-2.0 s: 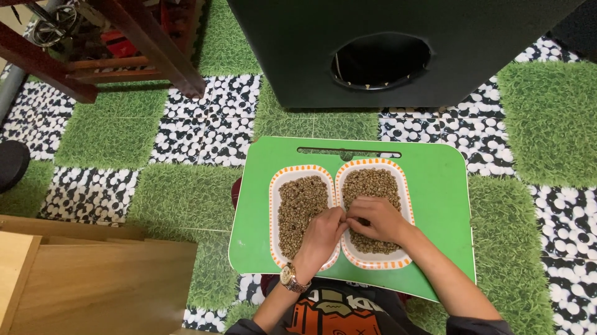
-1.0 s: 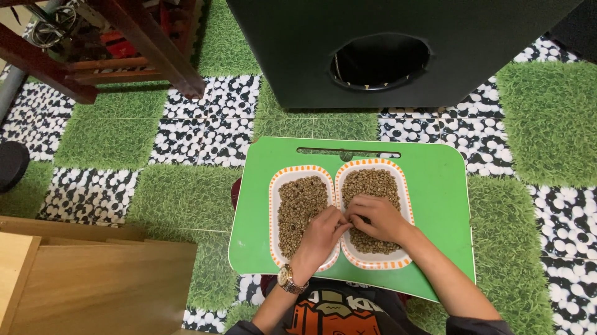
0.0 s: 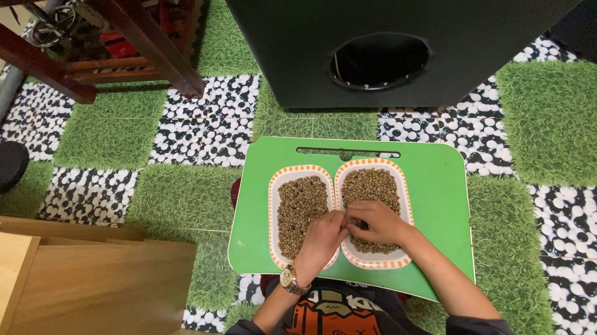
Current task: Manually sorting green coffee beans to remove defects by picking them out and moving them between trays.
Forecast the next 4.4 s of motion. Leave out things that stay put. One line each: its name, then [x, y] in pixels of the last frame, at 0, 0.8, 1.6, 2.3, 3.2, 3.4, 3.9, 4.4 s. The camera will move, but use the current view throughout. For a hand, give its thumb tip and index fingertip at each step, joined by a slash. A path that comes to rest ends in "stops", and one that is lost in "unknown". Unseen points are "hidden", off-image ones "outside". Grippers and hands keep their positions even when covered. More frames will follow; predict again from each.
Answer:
left hand: [347, 229]/[340, 229] [351, 223]/[347, 225] [352, 221]/[350, 221] [319, 214]/[314, 211] [329, 214]/[329, 215] [341, 214]/[342, 214] [350, 231]/[351, 232] [357, 228]/[354, 227]
right hand: [346, 222]/[341, 220] [350, 215]/[350, 216] [351, 205]/[354, 214] [347, 208]/[357, 215] [347, 209]/[354, 215] [346, 209]/[354, 212] [350, 222]/[358, 224] [361, 225]/[362, 223]

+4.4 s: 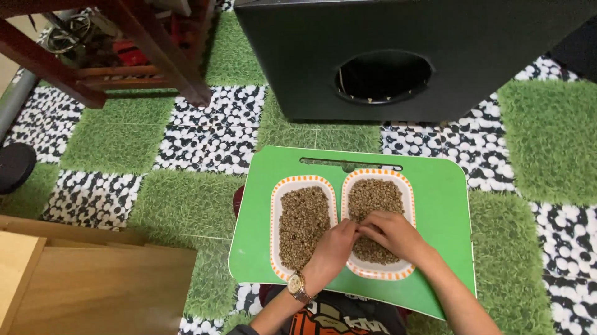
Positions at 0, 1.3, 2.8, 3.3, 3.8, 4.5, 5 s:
left hand: [358, 235]/[355, 233] [359, 244]/[369, 232] [316, 224]/[312, 218] [314, 222]/[312, 223] [336, 227]/[335, 227] [353, 228]/[352, 224] [330, 230]/[327, 218]
right hand: [362, 232]/[364, 229] [389, 178]/[384, 169] [360, 206]/[363, 198] [359, 207]/[361, 200] [349, 220]/[353, 219] [354, 224]/[361, 225] [377, 198]/[380, 194]

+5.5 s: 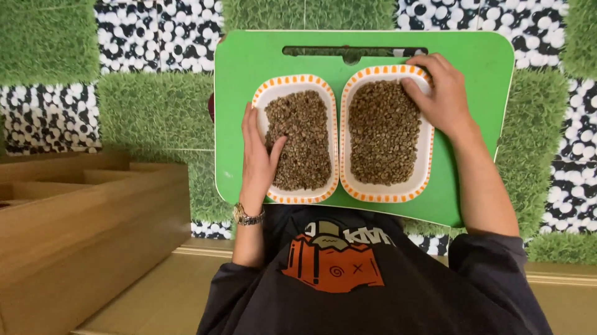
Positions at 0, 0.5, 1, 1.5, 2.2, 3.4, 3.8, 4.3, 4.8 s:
left hand: [286, 138]/[256, 108] [289, 131]/[259, 99] [290, 134]/[261, 99] [290, 137]/[261, 102] [289, 133]/[263, 100] [291, 131]/[263, 97] [298, 120]/[289, 93] [304, 116]/[318, 95] [316, 107]/[320, 98]

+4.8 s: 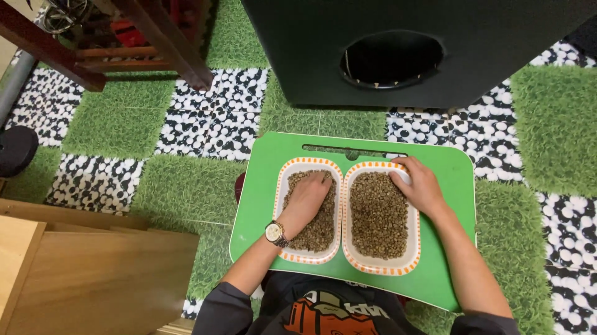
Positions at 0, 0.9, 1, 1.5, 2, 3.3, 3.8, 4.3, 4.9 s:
left hand: [322, 188]/[326, 183] [319, 189]/[326, 185] [320, 189]/[326, 185] [315, 191]/[322, 184] [343, 209]/[343, 212] [372, 219]/[361, 221] [371, 218]/[357, 226] [300, 186]/[293, 181] [288, 190]/[296, 185]
right hand: [393, 177]/[393, 162] [393, 172]/[395, 162] [393, 172]/[394, 162] [391, 172]/[393, 164] [364, 200]/[365, 200] [371, 210]/[377, 210] stops

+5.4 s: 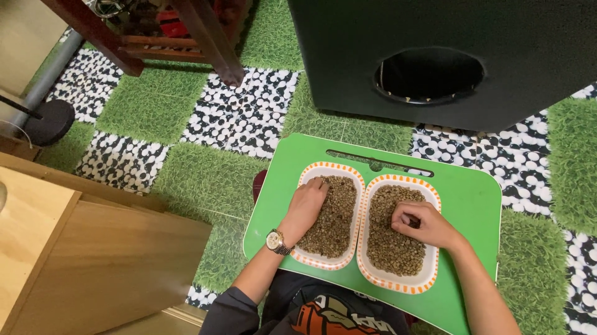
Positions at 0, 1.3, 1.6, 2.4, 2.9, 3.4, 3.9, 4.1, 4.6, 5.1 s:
left hand: [313, 196]/[322, 191] [318, 198]/[323, 194] [340, 205]/[337, 198] [340, 208]/[346, 204] [335, 208]/[344, 201] [362, 218]/[364, 222] [381, 223]/[382, 222] [388, 226]/[386, 223] stops
right hand: [393, 226]/[397, 226] [391, 228]/[395, 229] [391, 228]/[394, 227] [392, 228]/[393, 228] [391, 228]/[392, 227] [384, 228]/[385, 226] [389, 222]/[393, 223] [394, 223]/[398, 224] [390, 226]/[393, 226] [394, 230]/[400, 230]

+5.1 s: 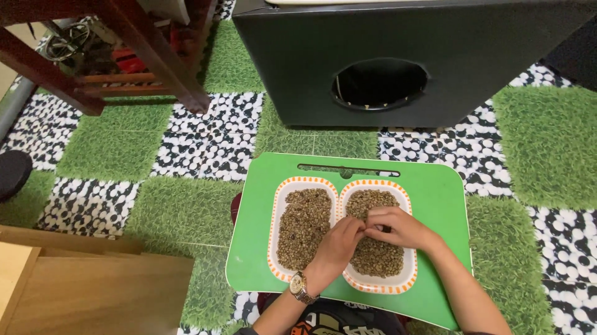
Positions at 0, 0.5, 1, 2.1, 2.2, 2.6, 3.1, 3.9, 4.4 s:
left hand: [364, 234]/[362, 230] [340, 222]/[334, 215] [317, 223]/[317, 216] [335, 226]/[337, 224] [343, 228]/[351, 228] [359, 234]/[360, 235] stops

